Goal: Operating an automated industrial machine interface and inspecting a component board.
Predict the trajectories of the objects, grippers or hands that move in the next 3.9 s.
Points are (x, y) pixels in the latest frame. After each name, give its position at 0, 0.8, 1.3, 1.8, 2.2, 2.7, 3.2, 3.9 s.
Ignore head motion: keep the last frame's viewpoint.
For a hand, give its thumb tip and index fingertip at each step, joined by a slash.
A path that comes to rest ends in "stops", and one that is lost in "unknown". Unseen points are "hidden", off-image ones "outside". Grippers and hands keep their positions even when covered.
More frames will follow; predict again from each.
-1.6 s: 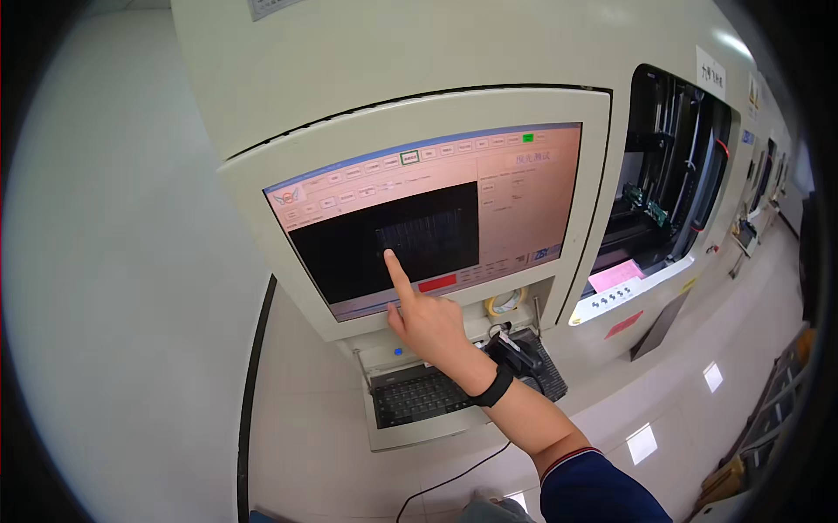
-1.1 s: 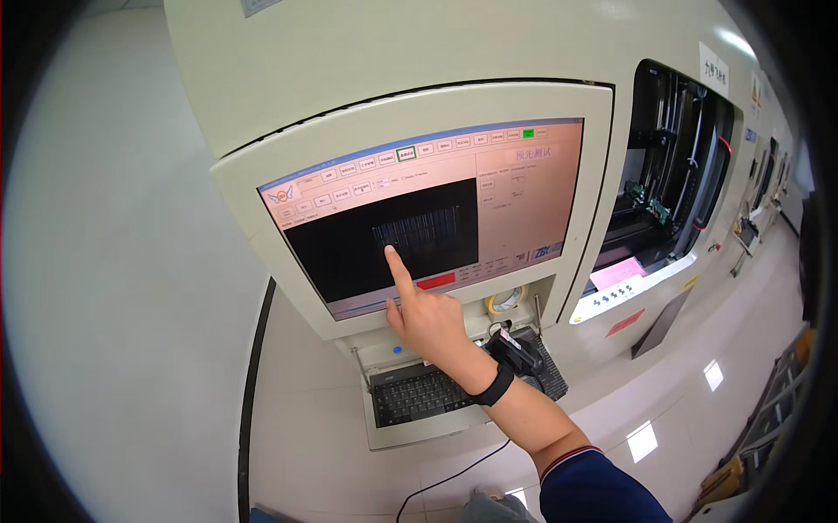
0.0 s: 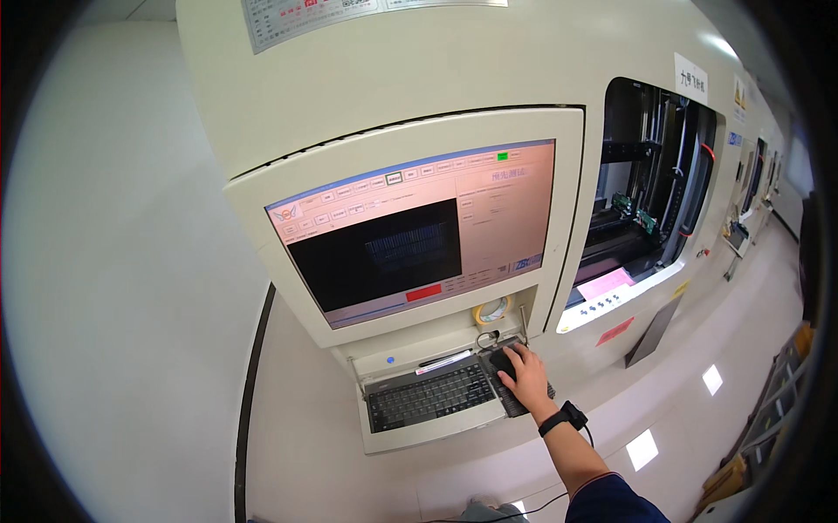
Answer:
black circuit board panel: hidden outside outside outside (373, 506) (329, 495) (300, 479) (279, 481)
right hand: (503, 373)/(508, 348) (439, 459)/(426, 448) (324, 488)/(317, 468) (316, 491)/(311, 485) (383, 505)/(381, 501) (416, 483)/(412, 483) (409, 446)/(394, 445) (504, 376)/(503, 355)

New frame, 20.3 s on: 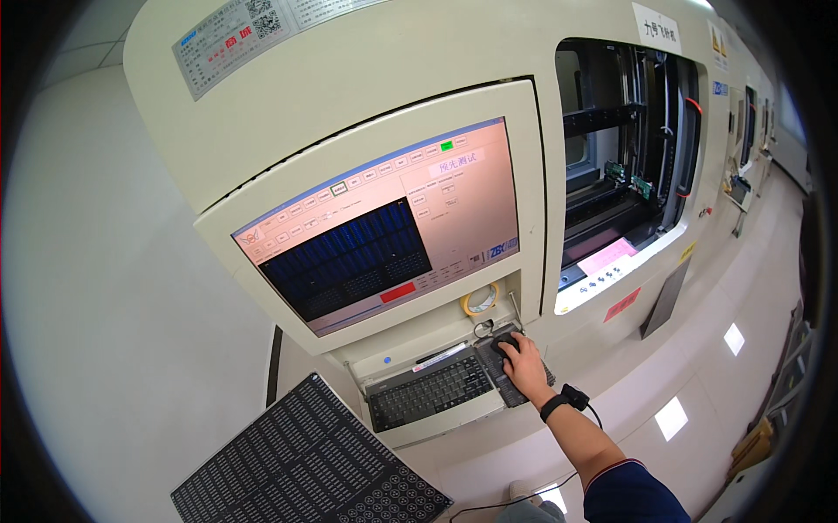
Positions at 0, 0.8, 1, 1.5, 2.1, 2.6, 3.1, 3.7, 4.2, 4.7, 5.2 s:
black circuit board panel: hidden (305, 473) (305, 473) (299, 485) (263, 503) (259, 512) (254, 514) (249, 516) (242, 520) outside (234, 522)

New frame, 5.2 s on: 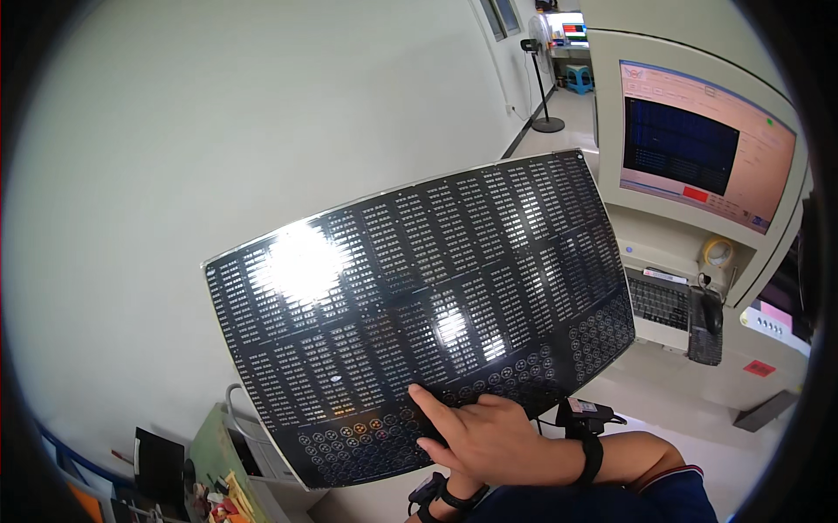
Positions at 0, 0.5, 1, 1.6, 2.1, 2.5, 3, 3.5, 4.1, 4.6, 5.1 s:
black circuit board panel: (422, 314) (428, 313) (431, 303) (433, 298) (431, 297) (431, 295) (430, 297) (434, 292) (432, 296) (437, 298) (430, 303)
left hand: (486, 441)/(486, 416) (482, 440)/(483, 414) (473, 435)/(476, 409) (459, 436)/(465, 409) (443, 437)/(463, 417) (440, 438)/(446, 414) (435, 447)/(424, 413) (428, 450)/(404, 410) (418, 448)/(405, 412) (406, 446)/(402, 414) (392, 446)/(394, 416)
right hand: (425, 445)/(418, 391) (441, 445)/(438, 385) (458, 431)/(461, 370) (477, 423)/(481, 363) (491, 420)/(495, 359) (501, 414)/(506, 352) (514, 413)/(521, 351) (524, 414)/(535, 350) (538, 416)/(552, 350) (553, 415)/(570, 351) (567, 409)/(587, 344)

